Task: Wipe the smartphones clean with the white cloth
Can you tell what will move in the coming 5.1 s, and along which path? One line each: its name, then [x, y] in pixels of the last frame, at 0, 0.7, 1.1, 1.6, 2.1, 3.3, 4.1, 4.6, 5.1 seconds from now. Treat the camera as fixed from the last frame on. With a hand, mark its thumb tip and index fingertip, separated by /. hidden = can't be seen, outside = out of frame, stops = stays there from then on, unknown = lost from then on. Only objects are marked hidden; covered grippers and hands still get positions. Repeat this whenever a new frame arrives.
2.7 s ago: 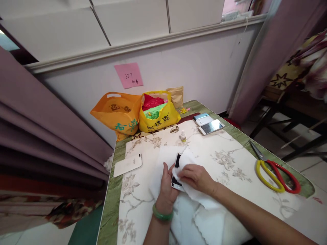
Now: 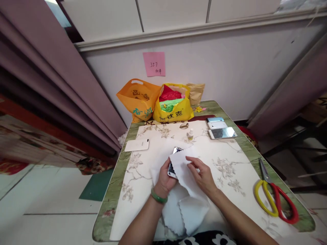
white smartphone: [175, 163] [177, 167] [180, 168] [180, 169] [179, 172] [181, 172] [184, 170] [188, 175] [185, 171]
left hand: [173, 157]/[179, 155] [174, 159]/[180, 158] [169, 156]/[180, 159] [171, 157]/[182, 158] [172, 158]/[184, 161] [174, 158]/[185, 161] [184, 169]/[187, 161] [192, 173]/[190, 176] [184, 163]/[181, 171]
right hand: [189, 166]/[186, 160] [198, 190]/[193, 182] [181, 163]/[180, 160] [185, 162]/[182, 154] [180, 170]/[174, 165] [185, 161]/[184, 161] [206, 149]/[204, 149] [192, 155]/[190, 154] [194, 154]/[191, 153]

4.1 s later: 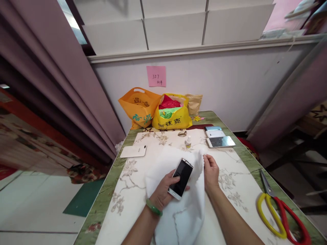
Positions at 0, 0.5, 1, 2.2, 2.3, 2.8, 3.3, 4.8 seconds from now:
white smartphone: [181, 178] [184, 184] [181, 179] [186, 174] [187, 175] [180, 160] [177, 154] [186, 173]
left hand: [180, 177]/[183, 169] [189, 181]/[187, 186] [181, 170]/[177, 179] [186, 169]/[182, 176] [188, 171]/[184, 177] [179, 156]/[176, 163] [176, 156]/[177, 163] [191, 167]/[189, 170]
right hand: [204, 157]/[202, 157] [189, 162]/[187, 161] [191, 161]/[189, 160] [196, 158]/[195, 161] [196, 159]/[195, 161] [189, 162]/[188, 166] [194, 159]/[190, 162] [197, 158]/[194, 162]

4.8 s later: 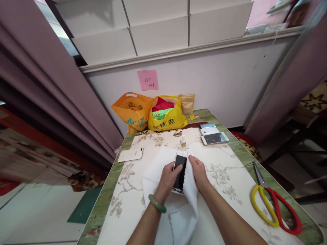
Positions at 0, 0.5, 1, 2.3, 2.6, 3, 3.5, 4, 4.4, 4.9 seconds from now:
white smartphone: [179, 173] [178, 173] [168, 159] [173, 160] [171, 173] [173, 184] [173, 174] [174, 168] [172, 166] [165, 162]
left hand: [184, 166]/[183, 170] [181, 167]/[182, 170] [167, 153]/[169, 155] [175, 161]/[175, 164] [142, 168]/[157, 169] [180, 175]/[175, 181] [175, 163]/[171, 171] [171, 158]/[170, 165] [169, 158]/[168, 165] [160, 155]/[160, 163]
right hand: [190, 157]/[188, 161] [188, 158]/[185, 163] [178, 166]/[181, 172] [187, 158]/[185, 163] [185, 160]/[186, 167] [181, 165]/[182, 170] [184, 161]/[184, 167] [182, 164]/[183, 170] [179, 165]/[182, 170] [176, 168]/[178, 173]

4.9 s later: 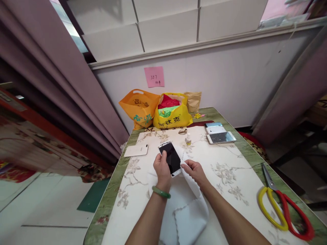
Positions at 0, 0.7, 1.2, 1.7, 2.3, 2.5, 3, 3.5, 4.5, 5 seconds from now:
white smartphone: [171, 159] [177, 162] [183, 162] [184, 177] [169, 162] [166, 160] [170, 163] [173, 165] stops
white cloth: [183, 199] [181, 199] [180, 197] [182, 199] [182, 199] [182, 198] [180, 194] [188, 193] [172, 198] [171, 200]
left hand: [166, 151]/[166, 159] [179, 163]/[181, 171] [192, 174]/[190, 169] [184, 165]/[185, 167] [162, 154]/[167, 154] [157, 154]/[166, 152] [164, 157]/[169, 154] [168, 158]/[175, 156] [169, 160]/[174, 161] [171, 161]/[176, 163]
right hand: [181, 165]/[183, 169] [192, 156]/[190, 161] [195, 154]/[192, 158] [188, 159]/[188, 163] [180, 168]/[181, 170] [180, 168]/[183, 172] [200, 155]/[191, 156] [225, 157]/[215, 162] [169, 183]/[163, 171] [170, 190]/[163, 177]

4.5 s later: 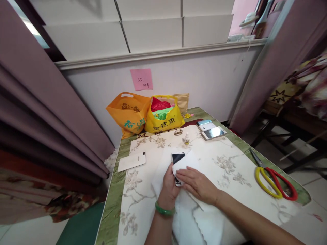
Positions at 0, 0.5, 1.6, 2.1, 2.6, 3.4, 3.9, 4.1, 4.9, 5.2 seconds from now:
white smartphone: [179, 168] [181, 169] [182, 161] [188, 170] [183, 173] stops
left hand: [176, 162]/[181, 162] [179, 163]/[184, 164] [187, 169]/[177, 156] [193, 181]/[180, 162] [184, 183]/[174, 172] [182, 182]/[175, 172] [181, 183]/[175, 172] [184, 182]/[175, 172] [185, 183]/[174, 171] [183, 186]/[173, 173]
right hand: [183, 186]/[174, 175] [187, 194]/[176, 182] [213, 161]/[212, 158] [211, 158]/[209, 155] [190, 174]/[184, 164] [186, 177]/[182, 164] [184, 179]/[180, 167] [189, 180]/[186, 168] [197, 181]/[190, 172] [192, 174]/[190, 162]

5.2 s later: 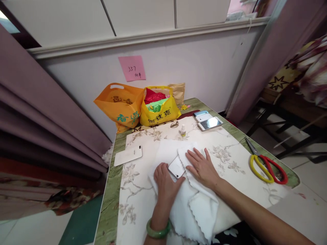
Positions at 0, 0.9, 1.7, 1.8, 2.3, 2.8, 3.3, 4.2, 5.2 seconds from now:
white smartphone: [178, 166] [174, 170] [179, 165] [179, 165] [178, 165] [178, 165] [178, 166] [178, 165] [185, 159]
left hand: [179, 177]/[169, 165] [176, 176]/[170, 167] [179, 176]/[170, 167] [178, 176]/[170, 168] [179, 176]/[170, 168] [177, 176]/[170, 168] [178, 176]/[170, 168] [178, 176]/[170, 168] [187, 166]/[183, 157]
right hand: [187, 166]/[185, 154] [181, 177]/[174, 166] [186, 164]/[183, 152] [182, 164]/[180, 152] [182, 164]/[182, 150] [180, 169]/[178, 153] [180, 169]/[179, 152] [182, 166]/[181, 149] [213, 153]/[208, 148]

